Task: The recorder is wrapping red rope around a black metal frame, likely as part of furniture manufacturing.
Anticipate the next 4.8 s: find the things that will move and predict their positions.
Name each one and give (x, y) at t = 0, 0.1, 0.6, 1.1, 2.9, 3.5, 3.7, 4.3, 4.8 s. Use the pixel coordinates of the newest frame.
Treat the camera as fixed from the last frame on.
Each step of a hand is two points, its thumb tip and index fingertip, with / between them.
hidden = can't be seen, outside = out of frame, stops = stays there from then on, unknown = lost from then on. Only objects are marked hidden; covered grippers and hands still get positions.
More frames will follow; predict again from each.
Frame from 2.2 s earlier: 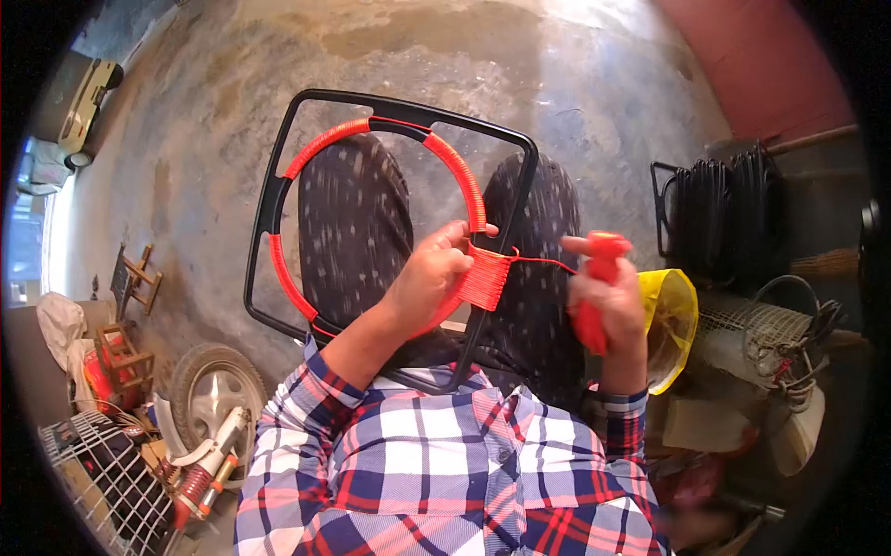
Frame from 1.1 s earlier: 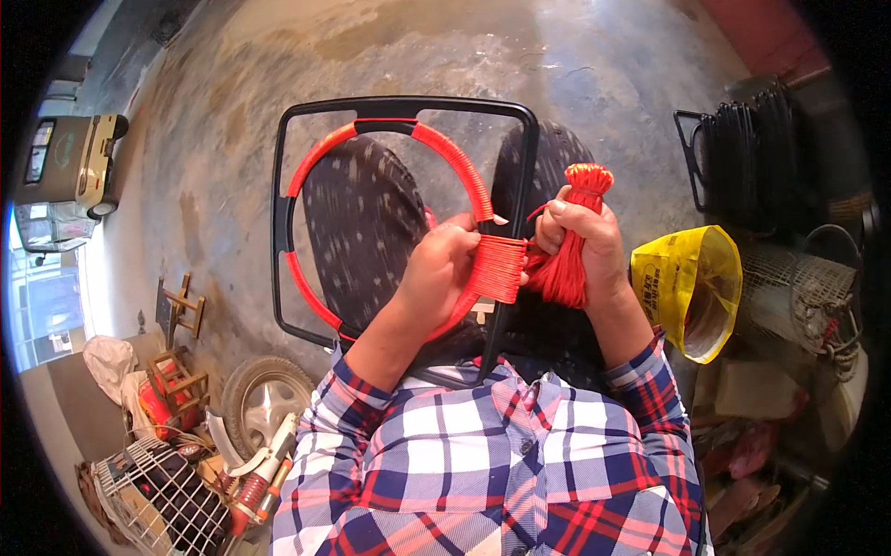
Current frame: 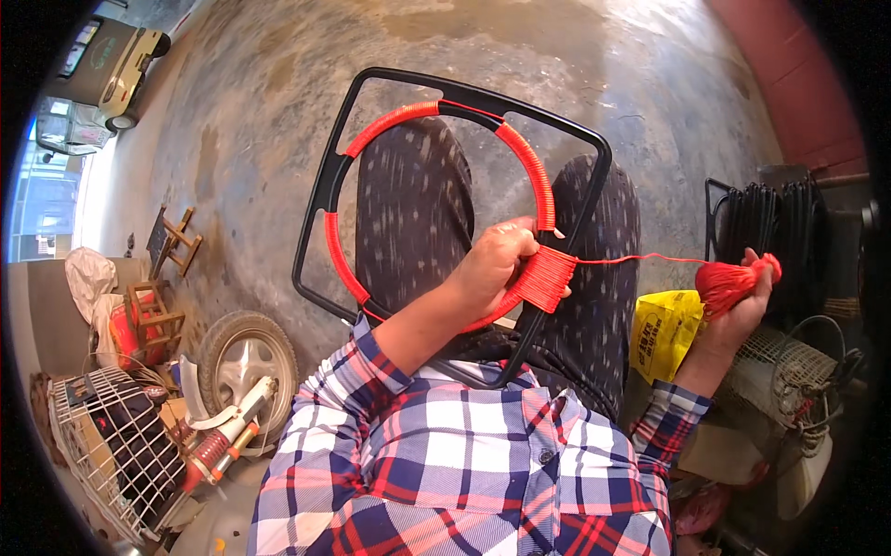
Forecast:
bundle of red rope: (732, 285) (736, 285) (757, 264) (792, 236) (804, 240) (747, 151) (524, 261) (754, 161) (774, 183)
right hand: (765, 267)/(750, 252) (769, 262)/(754, 248) (782, 267)/(781, 260) (798, 278)/(799, 263) (806, 292)/(808, 271) (746, 220)/(760, 201) (662, 195)/(668, 146) (781, 209)/(779, 190) (801, 242)/(796, 217)

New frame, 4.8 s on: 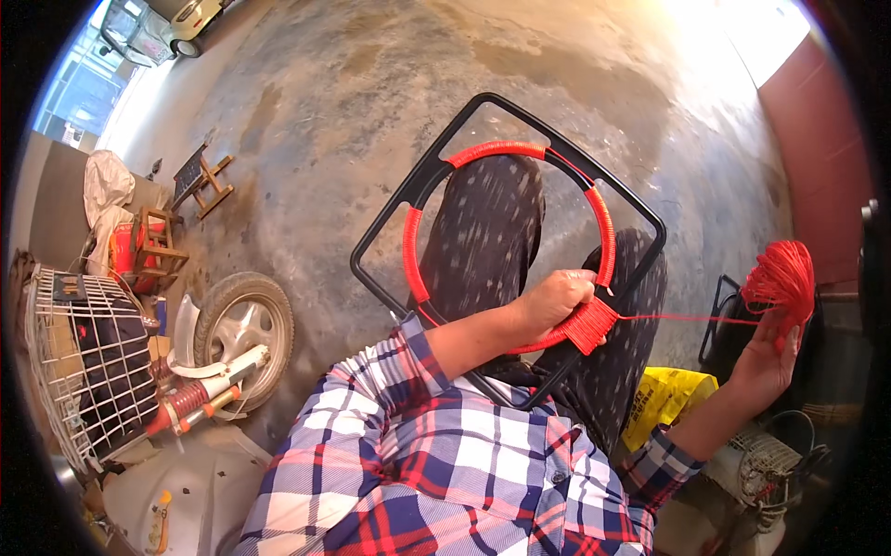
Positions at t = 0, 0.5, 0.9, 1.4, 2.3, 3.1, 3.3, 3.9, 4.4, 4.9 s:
black metal frame with red-wrapped ring: (508, 250) (529, 249) (522, 242) (516, 251) (520, 250) (530, 260) (516, 255) stops
bundle of red rope: (784, 288) (366, 242) (691, 143) (769, 305) (746, 400) (625, 372) (669, 361) (615, 285) (564, 264) (562, 258)
left hand: (589, 298)/(604, 292) (608, 305)/(622, 306) (609, 298)/(619, 302) (599, 300)/(614, 296) (572, 291)/(593, 290) (579, 311)/(601, 307) (577, 299)/(597, 297) (573, 296)/(589, 271) (574, 294)/(586, 287) (575, 280)/(592, 280)
right hand: (794, 340)/(794, 319) (416, 179)/(402, 162) (718, 164)/(719, 145) (808, 319)/(806, 294) (778, 412)/(775, 394) (625, 355)/(639, 338) (682, 336)/(691, 319) (630, 296)/(677, 261) (633, 317)/(631, 312) (624, 313)/(630, 312)

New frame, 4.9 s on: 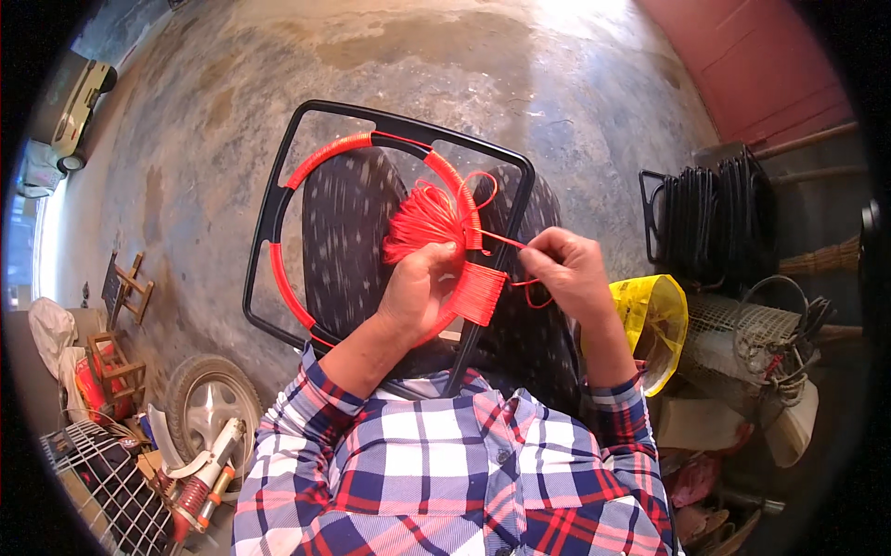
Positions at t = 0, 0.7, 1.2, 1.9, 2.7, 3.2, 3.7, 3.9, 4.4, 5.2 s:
bundle of red rope: (430, 229) (462, 240) (570, 280) (609, 289) (542, 296) (607, 273) (549, 293) (576, 294) (540, 294) (603, 302)
left hand: (451, 245)/(472, 237) (461, 254)/(487, 246) (468, 262)/(484, 241) (464, 254)/(484, 239) (473, 271)/(477, 242) (473, 273)/(475, 251) (471, 273)/(470, 252) (469, 270)/(471, 253) (469, 271)/(468, 253) (465, 251)/(474, 248)
right hand: (524, 255)/(531, 252) (507, 277)/(515, 254) (614, 295)/(601, 268) (671, 248)/(637, 245) (525, 284)/(531, 263) (606, 243)/(622, 232) (518, 275)/(533, 260) (552, 274)/(569, 258) (507, 277)/(524, 260) (611, 267)/(614, 249)

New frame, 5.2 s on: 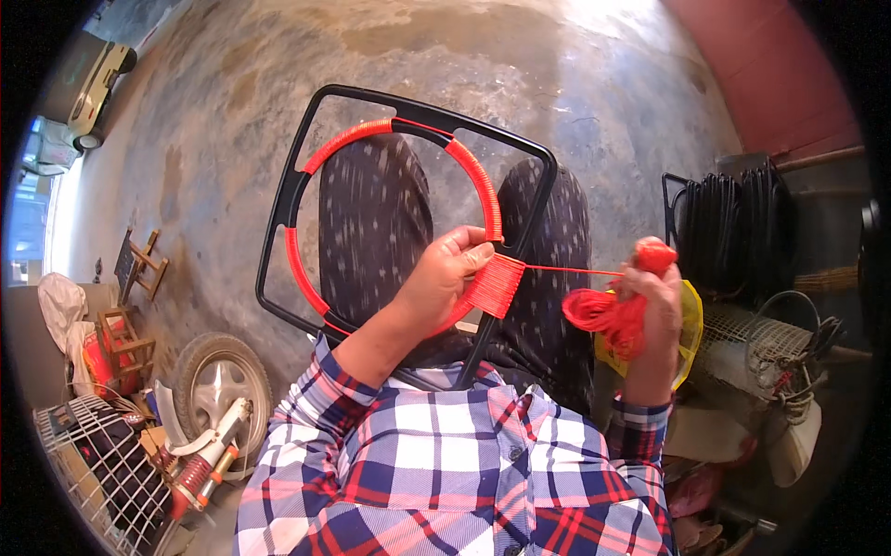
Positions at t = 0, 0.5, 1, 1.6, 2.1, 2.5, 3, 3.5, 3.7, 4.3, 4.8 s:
bundle of red rope: (624, 303) (735, 329) (532, 293) (467, 260) (573, 264) (660, 294) (587, 285) (594, 292) (585, 290) (585, 295) (581, 297)
left hand: (490, 243)/(499, 240) (488, 238)/(498, 248) (483, 234)/(521, 243) (477, 249)/(464, 235) (471, 244)/(463, 210) (469, 220)/(493, 216) (470, 215)/(498, 202) (477, 247)/(507, 238) (479, 247)/(511, 240) (479, 253)/(504, 246) (480, 255)/(503, 239)
right hand: (634, 268)/(638, 250) (759, 321)/(755, 311) (520, 315)/(518, 254) (528, 257)/(534, 192) (575, 264)/(575, 251) (673, 289)/(665, 279) (579, 271)/(574, 229) (598, 277)/(593, 264) (613, 273)/(602, 268) (598, 276)/(597, 272) (590, 274)/(594, 272)

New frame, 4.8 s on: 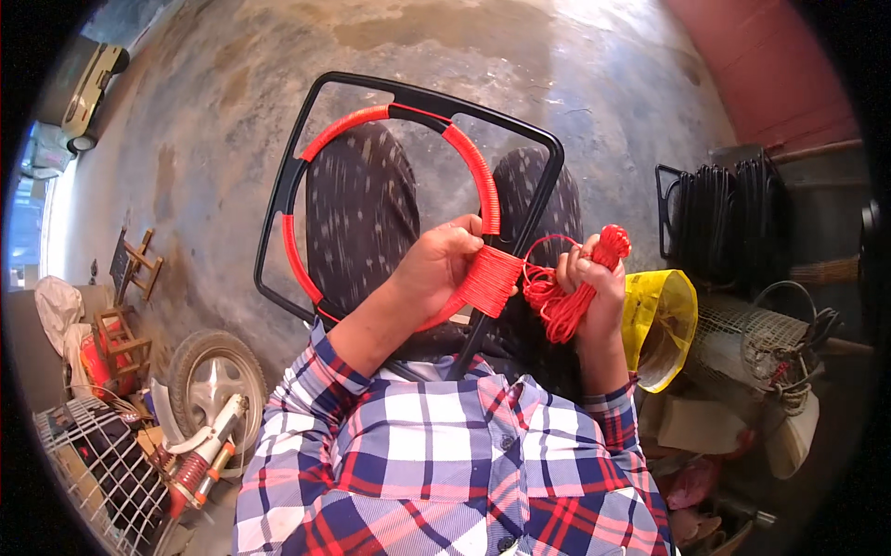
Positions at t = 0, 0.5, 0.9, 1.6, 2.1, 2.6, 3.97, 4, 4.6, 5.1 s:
bundle of red rope: (575, 285) (635, 284) (572, 220) (451, 205) (474, 214) (663, 340) (564, 286) (564, 287) (566, 291) (691, 313)
left hand: (472, 244)/(496, 227) (496, 236)/(508, 246) (478, 224)/(495, 227) (480, 266)/(496, 221) (477, 230)/(510, 228) (483, 235)/(502, 219) (485, 245)/(496, 237) (483, 243)/(496, 237) (479, 238)/(491, 236) (491, 232)/(507, 245)
right hand: (583, 262)/(588, 260) (649, 252)/(642, 241) (565, 218)/(574, 185) (525, 258)/(534, 246) (520, 259)/(530, 232) (702, 320)/(674, 290) (559, 271)/(566, 255) (564, 268)/(570, 253) (561, 271)/(565, 254) (731, 283)/(721, 279)

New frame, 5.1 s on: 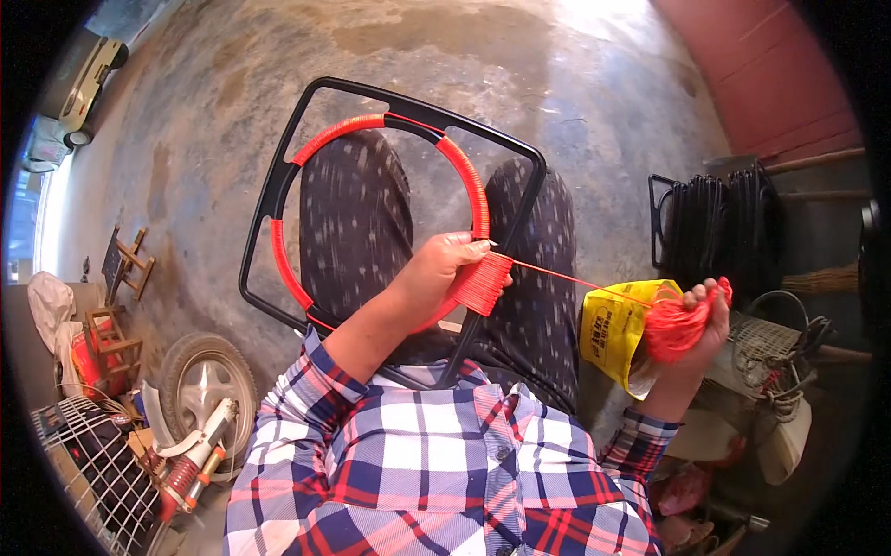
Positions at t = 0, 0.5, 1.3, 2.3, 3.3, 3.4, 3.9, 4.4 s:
bundle of red rope: (682, 321) (670, 306) (514, 284) (561, 287) (560, 296) (578, 290) (600, 288) (595, 303)
left hand: (484, 241)/(500, 255) (479, 239)/(499, 245) (450, 220)/(472, 221) (446, 222)/(446, 201) (452, 223)/(488, 225) (454, 230)/(489, 225) (459, 246)/(493, 237) (462, 251)/(489, 240)
right hand: (722, 292)/(713, 287) (698, 305)/(697, 287) (549, 248)/(578, 191) (584, 275)/(598, 278) (531, 287)/(542, 285) (557, 272)/(567, 275) (638, 256)/(632, 270) (620, 270)/(620, 283)

